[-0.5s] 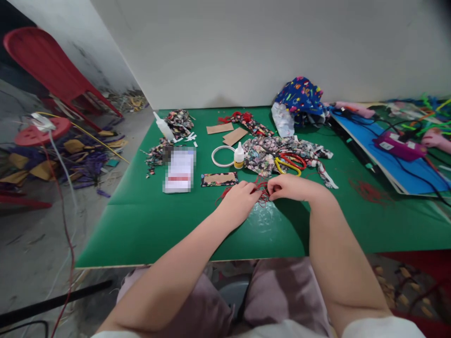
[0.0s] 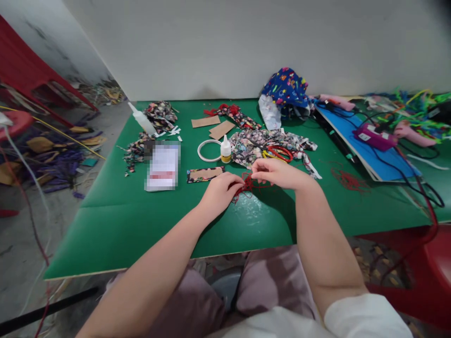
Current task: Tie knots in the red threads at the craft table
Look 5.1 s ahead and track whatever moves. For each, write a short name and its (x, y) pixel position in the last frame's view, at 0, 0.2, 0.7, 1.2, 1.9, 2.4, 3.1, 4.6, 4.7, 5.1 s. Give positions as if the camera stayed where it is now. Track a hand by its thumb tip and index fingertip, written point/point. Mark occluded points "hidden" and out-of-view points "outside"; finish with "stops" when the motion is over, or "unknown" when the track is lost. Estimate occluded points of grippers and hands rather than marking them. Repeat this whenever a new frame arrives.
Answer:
left hand: (242, 184)/(245, 185) (240, 182)/(243, 184) (235, 178)/(242, 172) (230, 178)/(235, 177) (243, 189)/(244, 189) (246, 192)/(246, 191) (246, 192)/(246, 187) (238, 187)/(242, 179) (237, 188)/(236, 179) (240, 187)/(239, 188)
right hand: (252, 176)/(258, 177) (253, 173)/(259, 175) (248, 164)/(251, 163) (252, 179)/(250, 181) (252, 181)/(250, 182) (254, 181)/(253, 182) (250, 183)/(249, 184) (346, 264)/(358, 283) unknown

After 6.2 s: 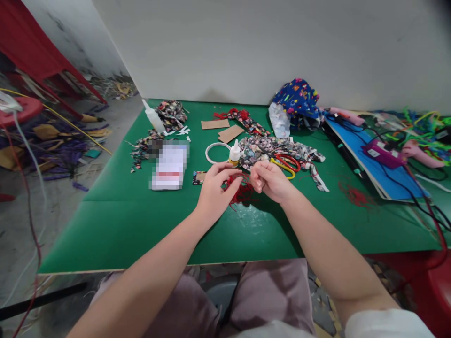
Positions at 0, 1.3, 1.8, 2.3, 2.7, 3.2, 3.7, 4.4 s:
left hand: (240, 179)/(242, 173) (243, 185)/(244, 183) (238, 183)/(239, 184) (237, 182)/(239, 181) (237, 181)/(239, 181) (236, 181)/(238, 185) (236, 180)/(239, 179) (234, 180)/(236, 184)
right hand: (254, 166)/(255, 178) (248, 179)/(248, 194) (241, 176)/(246, 190) (243, 173)/(248, 189) (240, 174)/(245, 190) stops

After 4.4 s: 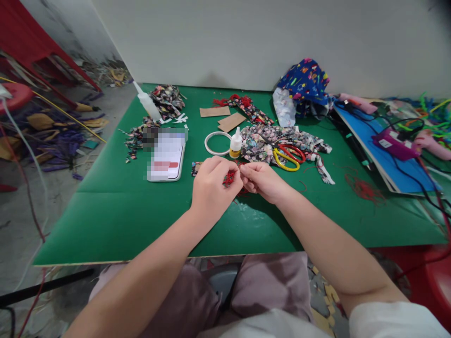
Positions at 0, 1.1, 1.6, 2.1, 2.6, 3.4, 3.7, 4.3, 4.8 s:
left hand: (235, 171)/(237, 175) (237, 171)/(238, 173) (237, 170)/(239, 170) (236, 169)/(239, 170) (236, 171)/(239, 173) (234, 172)/(238, 170) (231, 170)/(233, 169) (223, 164)/(226, 166) (198, 163)/(207, 169)
right hand: (239, 165)/(245, 181) (240, 163)/(245, 181) (242, 162)/(248, 182) (240, 162)/(248, 184) (242, 160)/(248, 181) (251, 152)/(239, 171) (250, 153)/(234, 167) (249, 153)/(233, 168) (243, 160)/(240, 168)

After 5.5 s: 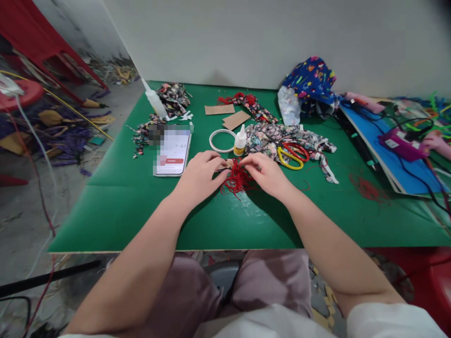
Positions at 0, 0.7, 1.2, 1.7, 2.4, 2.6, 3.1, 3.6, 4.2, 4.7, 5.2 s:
bunch of red threads: (237, 178) (250, 173) (250, 171) (249, 175) (248, 175) (248, 175) (250, 173) (248, 175) (252, 175) (246, 182) (243, 183)
left hand: (228, 171)/(227, 165) (239, 182)/(237, 184) (252, 177)/(248, 156) (251, 167)/(251, 164) (250, 166)/(246, 167) (250, 167)/(246, 167) (245, 162)/(245, 162) (248, 168)/(245, 156) (246, 176)/(256, 166) (229, 166)/(242, 169) (230, 165)/(242, 163)
right hand: (246, 168)/(240, 163) (257, 158)/(258, 164) (256, 158)/(256, 157) (258, 154)/(253, 153) (255, 161)/(252, 149) (260, 154)/(259, 147) (265, 145)/(258, 149) (252, 159)/(245, 161) (247, 182)/(242, 145) (244, 194)/(237, 173) (244, 178)/(242, 178)

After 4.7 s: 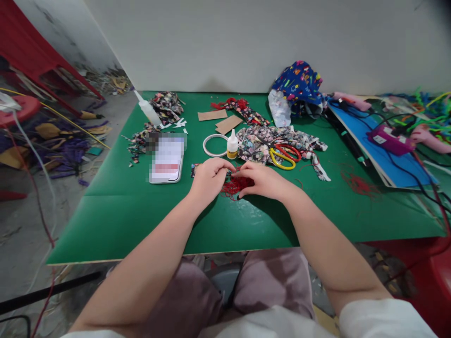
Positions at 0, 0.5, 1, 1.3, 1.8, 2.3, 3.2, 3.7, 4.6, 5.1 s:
bunch of red threads: (237, 185) (234, 186) (246, 178) (247, 177) (249, 176) (244, 178) (241, 180) (238, 185) (243, 181) (238, 185)
left hand: (222, 170)/(235, 172) (223, 169)/(234, 166) (244, 179)/(244, 159) (242, 179)/(245, 171) (242, 171)/(243, 172) (247, 174)/(246, 161) (241, 169)/(238, 160) (240, 174)/(239, 161) (243, 168)/(249, 172) (235, 163)/(237, 160)
right hand: (239, 196)/(230, 176) (237, 181)/(236, 181) (245, 162)/(245, 163) (256, 148)/(257, 151) (268, 140)/(267, 143) (258, 148)/(258, 150) (250, 153)/(251, 157) (240, 173)/(232, 167) (244, 159)/(243, 161) (236, 168)/(231, 167)

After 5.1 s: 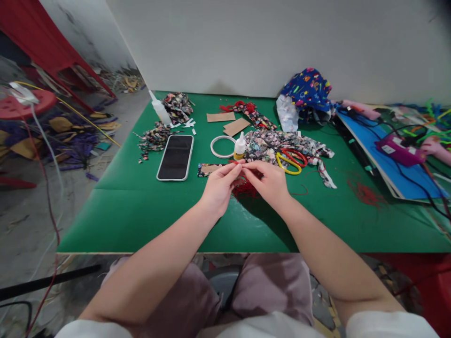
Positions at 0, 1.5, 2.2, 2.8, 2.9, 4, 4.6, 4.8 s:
left hand: (243, 165)/(245, 162) (252, 175)/(252, 178) (249, 171)/(249, 172) (226, 151)/(227, 149) (228, 153)/(230, 151) (242, 168)/(240, 154) (236, 161)/(235, 157) (229, 155)/(230, 154)
right hand: (244, 170)/(239, 169) (252, 163)/(251, 163) (257, 160)/(260, 158) (251, 151)/(254, 149) (247, 156)/(249, 153) (238, 168)/(239, 166) stops

